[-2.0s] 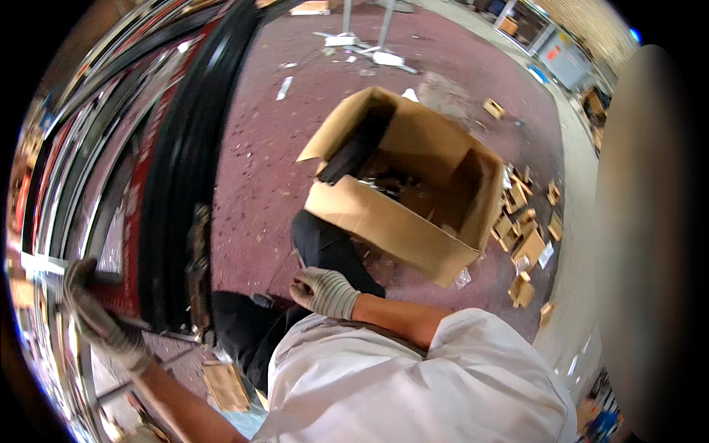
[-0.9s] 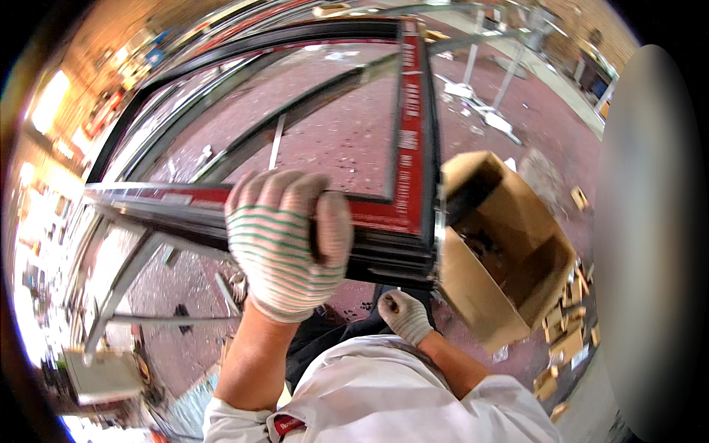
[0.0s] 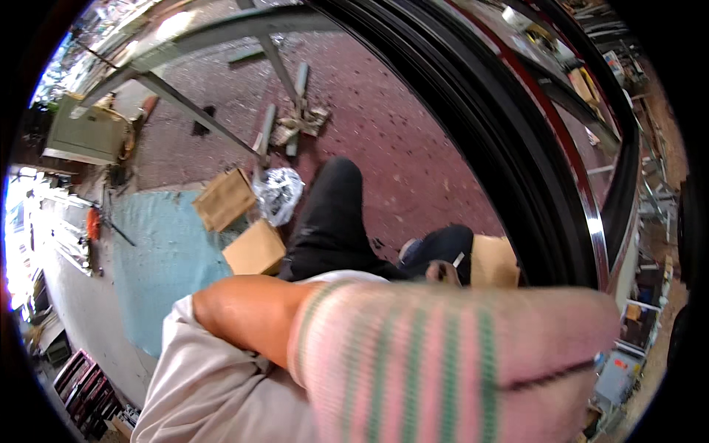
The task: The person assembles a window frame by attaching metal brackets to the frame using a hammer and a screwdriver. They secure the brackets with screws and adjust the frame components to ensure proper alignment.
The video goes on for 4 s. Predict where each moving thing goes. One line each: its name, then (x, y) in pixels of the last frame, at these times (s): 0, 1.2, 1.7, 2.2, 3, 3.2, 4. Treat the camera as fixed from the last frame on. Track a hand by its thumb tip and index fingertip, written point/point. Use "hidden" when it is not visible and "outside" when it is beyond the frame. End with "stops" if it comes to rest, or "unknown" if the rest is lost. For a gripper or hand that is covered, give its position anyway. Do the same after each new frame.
black window frame with red tape: (532, 155) (414, 4) stops
yellow T-handle hex screwdriver: hidden (401, 223) (359, 204) (296, 185) (162, 151) (135, 168) hidden
left hand: (534, 383)/(558, 366) (338, 213)/(331, 215) (290, 199)/(292, 205) (192, 161)/(212, 173) (156, 152)/(187, 148) (142, 173)/(175, 167) (108, 193)/(117, 190)
right hand: (435, 266)/(434, 264) (391, 223)/(392, 226) (333, 207)/(348, 210) (162, 185)/(184, 184) (145, 161)/(151, 169) (128, 164)/(130, 164) (85, 201)/(90, 203)

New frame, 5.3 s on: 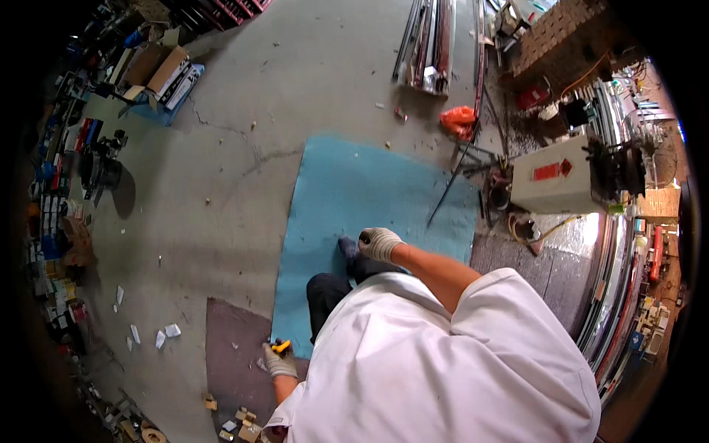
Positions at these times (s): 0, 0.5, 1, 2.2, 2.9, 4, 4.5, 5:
wooden-handled claw hammer: hidden hidden hidden (514, 145) (500, 174) (515, 120) (534, 116) (519, 156)
yellow T-handle hex screwdriver: (281, 347) (227, 225) (340, 162) hidden hidden hidden hidden hidden
left hand: (262, 345)/(273, 346) (217, 205)/(226, 213) (351, 141)/(351, 153) (474, 117)/(470, 118) (476, 114)/(474, 116) (495, 117)/(493, 117) (511, 117)/(507, 113) (523, 145)/(515, 141)
right hand: (359, 243)/(362, 242) (400, 228)/(401, 231) (458, 211)/(455, 217) (493, 146)/(490, 152) (484, 175)/(490, 177) (517, 130)/(510, 132) (516, 115)/(511, 119) (516, 154)/(511, 162)

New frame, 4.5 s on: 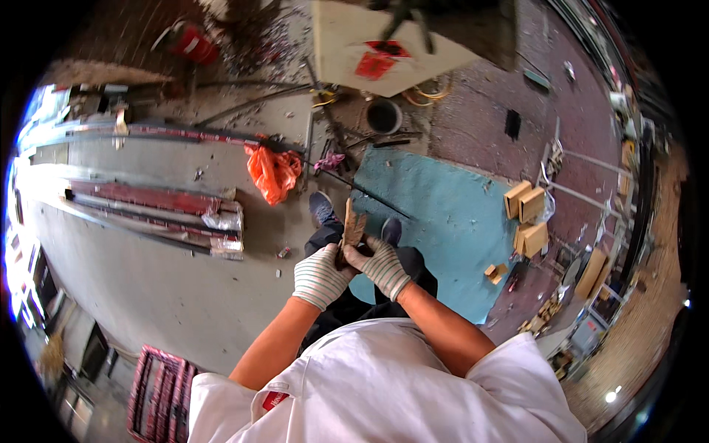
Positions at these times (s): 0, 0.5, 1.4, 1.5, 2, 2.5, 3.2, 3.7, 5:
wooden-handled claw hammer: (352, 229) (444, 301) (458, 375) (450, 377) (494, 363) (535, 345) (547, 337) (548, 334) (569, 310)
yellow T-handle hex screwdriver: hidden hidden (489, 260) (509, 263) (578, 275) (555, 269) hidden hidden hidden
left hand: (357, 267)/(340, 256) (433, 302)/(423, 307) (500, 248)/(493, 254) (509, 248)/(503, 252) (587, 268)/(581, 271) (561, 258)/(555, 262) (596, 254)/(591, 257) (596, 274)/(591, 277) (632, 261)/(629, 261)
right hand: (346, 249)/(346, 242) (444, 316)/(445, 303) (450, 362)/(448, 364) (442, 366)/(438, 368) (487, 356)/(485, 357) (527, 340)/(525, 340) (540, 333)/(537, 334) (542, 329)/(539, 329) (562, 305)/(560, 306)

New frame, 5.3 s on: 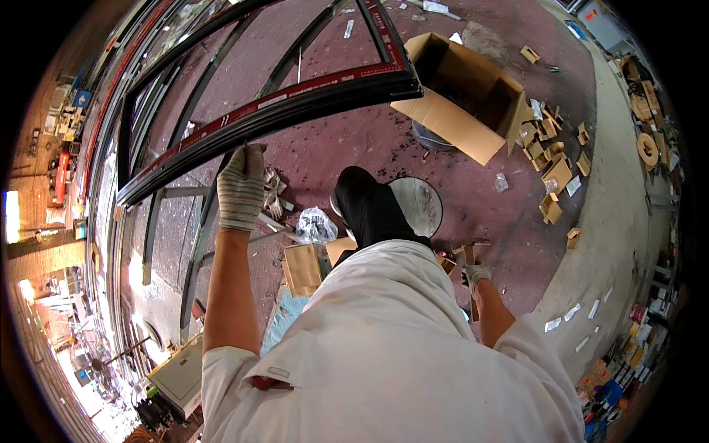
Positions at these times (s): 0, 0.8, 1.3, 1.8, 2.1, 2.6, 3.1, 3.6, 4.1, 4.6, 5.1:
black window frame with red tape: (255, 89) (323, 29) (338, 44) (382, 68) (367, 68) (384, 70) (408, 49) stops
wooden-handled claw hammer: (471, 271) (482, 183) (433, 73) (423, 54) (419, 55) (426, 70) (448, 66) (430, 102) (416, 106) (427, 102) (423, 98)
small black hex key: (246, 158) hidden hidden hidden hidden hidden (391, 48) (388, 48) (396, 53) (391, 62) (397, 61)
left hand: (254, 151)/(264, 152) (353, 96)/(340, 72) (351, 97)/(343, 76) (335, 104)/(327, 86) (353, 81)/(334, 74) (380, 72)/(364, 55) (403, 65)/(398, 52) (402, 79)/(378, 52) (412, 78)/(389, 73) (409, 90)/(389, 83) (412, 90)/(397, 82)
right hand: (461, 266)/(465, 265) (476, 184)/(477, 188) (428, 77)/(429, 80) (413, 56)/(415, 49) (407, 52)/(410, 47) (421, 47)/(416, 42) (449, 62)/(439, 52) (418, 121)/(426, 106) (405, 123)/(408, 111) (410, 119)/(416, 110) (415, 113)/(412, 107)

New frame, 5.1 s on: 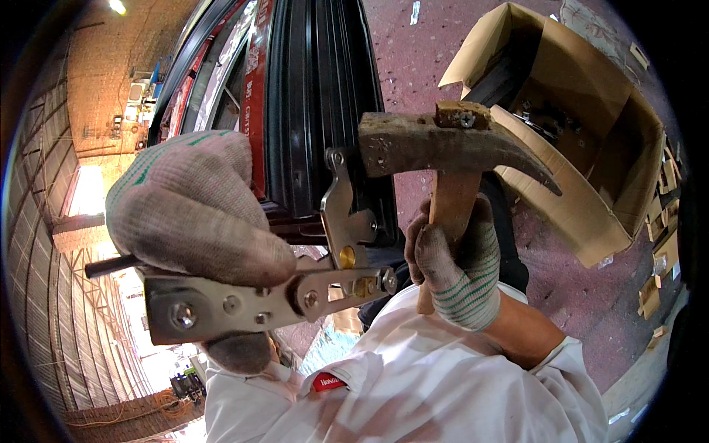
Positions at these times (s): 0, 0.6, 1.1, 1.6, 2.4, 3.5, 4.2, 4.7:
wooden-handled claw hammer: (456, 177) (459, 196) (457, 216) (442, 205) (445, 202) (425, 197) (435, 182) (465, 185)
steel hinge bracket: (297, 290) (301, 304) (303, 313) (299, 318) (304, 317) (296, 316) (311, 296) (301, 309)
small black hex key: (111, 266) (111, 288) (114, 303) (112, 307) (113, 301) (115, 316) (161, 339) (152, 342)
left hand: (240, 314)/(230, 251) (221, 341)/(220, 270) (233, 391)/(235, 287) (218, 401)/(228, 301) (269, 393)/(248, 303) (260, 373)/(250, 307) (261, 360)/(252, 289) (239, 363)/(235, 291)
right hand: (420, 234)/(428, 201) (421, 251)/(430, 213) (453, 237)/(428, 212) (413, 224)/(404, 193) (380, 224)/(386, 183) (434, 218)/(427, 192) (399, 205)/(402, 201) (447, 180)/(451, 195)

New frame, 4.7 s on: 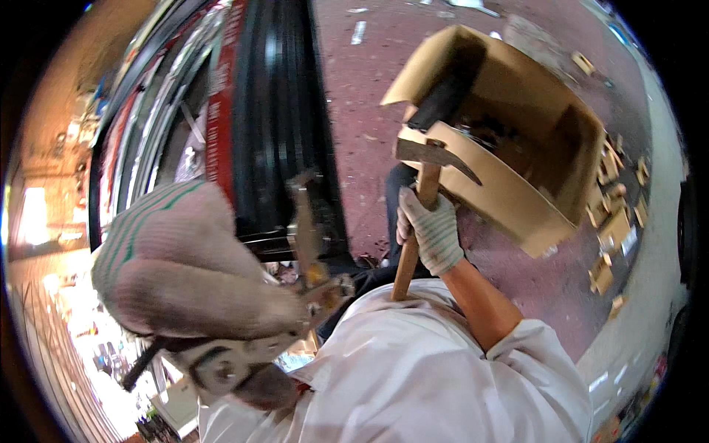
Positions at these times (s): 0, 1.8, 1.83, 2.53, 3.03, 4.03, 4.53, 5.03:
wooden-handled claw hammer: (425, 194) (495, 273) (491, 279) (491, 279) (491, 279) (491, 279) (491, 279) hidden
yellow T-handle hex screwdriver: hidden hidden hidden (162, 210) (266, 207) (428, 211) (368, 202) (356, 200)
small black hex key: (142, 363) (120, 321) (123, 327) hidden hidden hidden hidden hidden
left hand: (244, 376)/(236, 295) (112, 298)/(224, 255) (112, 298)/(223, 257) (45, 163)/(123, 78) (57, 135)/(149, 47) (92, 86)/(210, 30) (91, 99)/(217, 32) (86, 96)/(216, 30)
right hand: (407, 190)/(410, 203) (500, 257)/(505, 254) (495, 248)/(499, 245) (245, 201)/(208, 141) (157, 187)/(107, 154) (405, 225)/(388, 208) (397, 205)/(379, 184) (399, 199)/(386, 176)

